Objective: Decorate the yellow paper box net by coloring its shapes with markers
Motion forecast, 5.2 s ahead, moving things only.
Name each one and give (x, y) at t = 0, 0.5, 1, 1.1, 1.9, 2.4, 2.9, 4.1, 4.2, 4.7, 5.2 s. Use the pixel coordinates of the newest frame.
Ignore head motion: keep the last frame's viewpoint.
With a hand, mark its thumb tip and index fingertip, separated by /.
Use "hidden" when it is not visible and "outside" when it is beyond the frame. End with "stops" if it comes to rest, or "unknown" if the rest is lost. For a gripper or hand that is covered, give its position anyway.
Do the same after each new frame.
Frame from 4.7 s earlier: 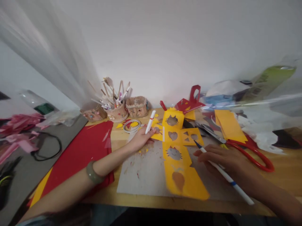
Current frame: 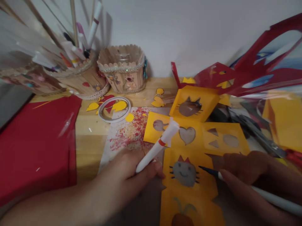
white marker with blue band: (262, 193) (274, 206) (268, 204) (269, 205) (266, 207) (267, 208) (264, 202) (262, 201) (262, 201) (260, 199) (258, 199)
bunch of white markers with red and gray bands: (157, 148) (151, 148) stops
right hand: (222, 167)/(245, 189) (215, 173)/(244, 195) (216, 175)/(245, 198) (215, 175)/(244, 198) (215, 178)/(244, 199) (217, 178)/(246, 200) (215, 173)/(236, 191) (213, 173)/(235, 192) (214, 173)/(235, 191) (212, 175)/(232, 192) (211, 172)/(230, 190)

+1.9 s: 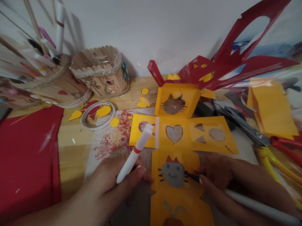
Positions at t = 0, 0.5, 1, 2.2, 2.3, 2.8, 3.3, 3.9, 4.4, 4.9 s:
white marker with blue band: (248, 201) (249, 202) (246, 196) (245, 194) (244, 194) (243, 193) (241, 193) (245, 198) (246, 197) outside
left hand: (145, 168)/(149, 183) (145, 167)/(151, 181) (146, 167)/(151, 183) (145, 169)/(150, 182) (145, 169)/(150, 182) (146, 168)/(149, 183) (146, 168)/(150, 183) (145, 169)/(145, 189) (145, 169)/(148, 186) (144, 166)/(150, 181)
right hand: (200, 176)/(227, 195) (201, 175)/(229, 196) (200, 170)/(220, 186) (199, 170)/(220, 188) (199, 170)/(220, 187) (197, 172)/(217, 188) (196, 170)/(215, 186) (200, 172)/(225, 189) (201, 172)/(227, 192) (213, 182)/(237, 207)

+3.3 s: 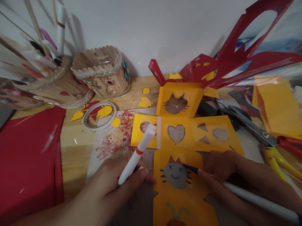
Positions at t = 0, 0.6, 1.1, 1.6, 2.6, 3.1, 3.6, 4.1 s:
white marker with blue band: (248, 196) (253, 201) (253, 201) outside outside outside outside outside
bunch of white markers with red and gray bands: (137, 155) (137, 155) (137, 155) (138, 152) (141, 148) stops
left hand: (148, 169)/(152, 184) (147, 170)/(147, 190) (147, 170)/(151, 188) (146, 167)/(152, 182) stops
right hand: (200, 172)/(220, 188) (204, 173)/(231, 192) (205, 173)/(233, 194) (218, 184)/(244, 211) (203, 186)/(225, 209) (205, 189)/(226, 212) (204, 190)/(227, 216) (203, 196)/(230, 224)

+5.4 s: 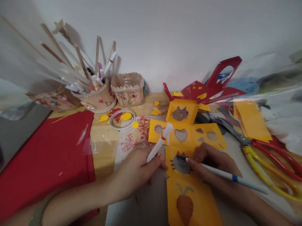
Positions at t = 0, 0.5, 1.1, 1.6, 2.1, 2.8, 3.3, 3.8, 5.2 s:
white marker with blue band: (222, 174) (222, 175) (221, 176) (219, 175) (220, 176) (219, 177) (218, 177) (221, 179) (227, 182)
right hand: (189, 158)/(200, 167) (188, 158)/(198, 168) (187, 159)/(198, 168) (186, 160)/(198, 170) (186, 159)/(197, 168) (186, 162)/(198, 173) (186, 163)/(198, 174) (186, 167)/(201, 177) (189, 168)/(206, 178)

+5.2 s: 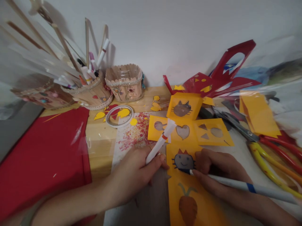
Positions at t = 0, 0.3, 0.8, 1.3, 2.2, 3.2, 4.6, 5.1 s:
white marker with blue band: (236, 184) (240, 186) (241, 186) (246, 187) (252, 187) outside hidden hidden
bunch of white markers with red and gray bands: (160, 142) (160, 142) (160, 142) (160, 142) (159, 143) (144, 131) hidden hidden
left hand: (164, 155)/(167, 168) (164, 155)/(167, 168) (164, 155)/(167, 168) (164, 155)/(167, 167) (164, 155)/(166, 168) (164, 147)/(158, 148) unknown
right hand: (192, 168)/(211, 179) (193, 170)/(214, 180) (195, 171)/(217, 180) (198, 170)/(221, 180) (204, 170)/(226, 180) (280, 143)/(287, 153) unknown

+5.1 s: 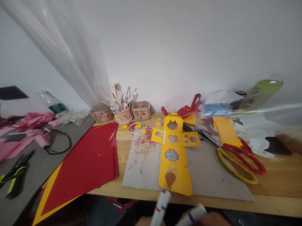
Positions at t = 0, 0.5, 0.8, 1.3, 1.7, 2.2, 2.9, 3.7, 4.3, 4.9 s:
yellow paper box net: (173, 149) (171, 146) (180, 115) (180, 113) (182, 112) (182, 111) (182, 111) (165, 147) stops
white marker with blue band: hidden (129, 165) (122, 155) (125, 155) (126, 156) (127, 156) (127, 152) (131, 137) (177, 129) (186, 129)
bunch of white markers with red and gray bands: hidden (116, 170) (110, 161) (113, 161) (113, 161) (114, 161) (114, 156) (119, 140) (151, 126) (151, 125)

